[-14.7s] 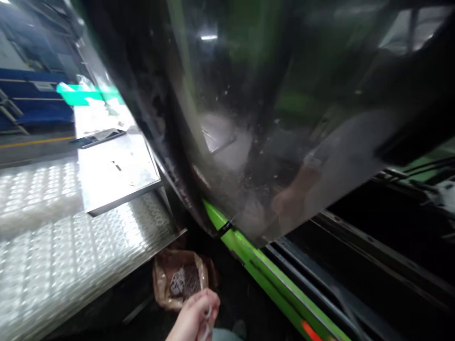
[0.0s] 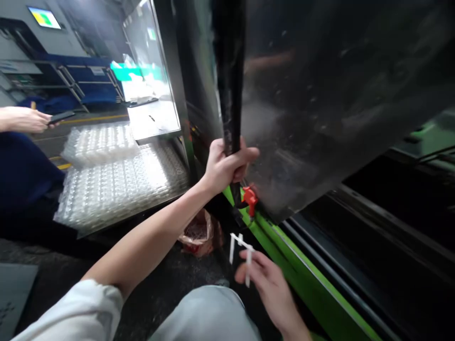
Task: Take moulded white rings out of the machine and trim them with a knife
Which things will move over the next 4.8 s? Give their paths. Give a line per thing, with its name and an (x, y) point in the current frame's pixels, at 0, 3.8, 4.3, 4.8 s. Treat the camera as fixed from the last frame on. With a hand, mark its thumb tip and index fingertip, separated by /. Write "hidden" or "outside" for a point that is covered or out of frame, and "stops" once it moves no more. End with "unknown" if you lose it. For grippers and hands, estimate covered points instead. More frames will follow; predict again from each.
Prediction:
sliding machine safety door with window: (320, 109) (387, 139) hidden hidden
left hand: (260, 153)/(238, 165) (117, 245)/(123, 243) (70, 130)/(91, 152) (30, 120)/(47, 138)

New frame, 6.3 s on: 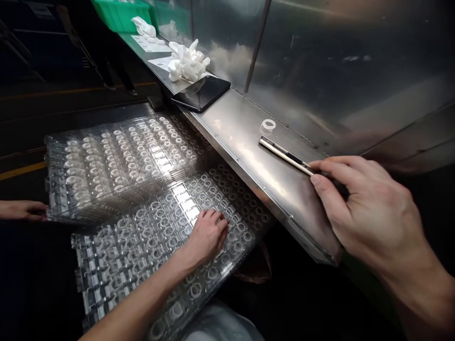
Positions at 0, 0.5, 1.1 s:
left hand: (227, 226)/(227, 225) (235, 207)/(230, 204) (230, 219)/(229, 203)

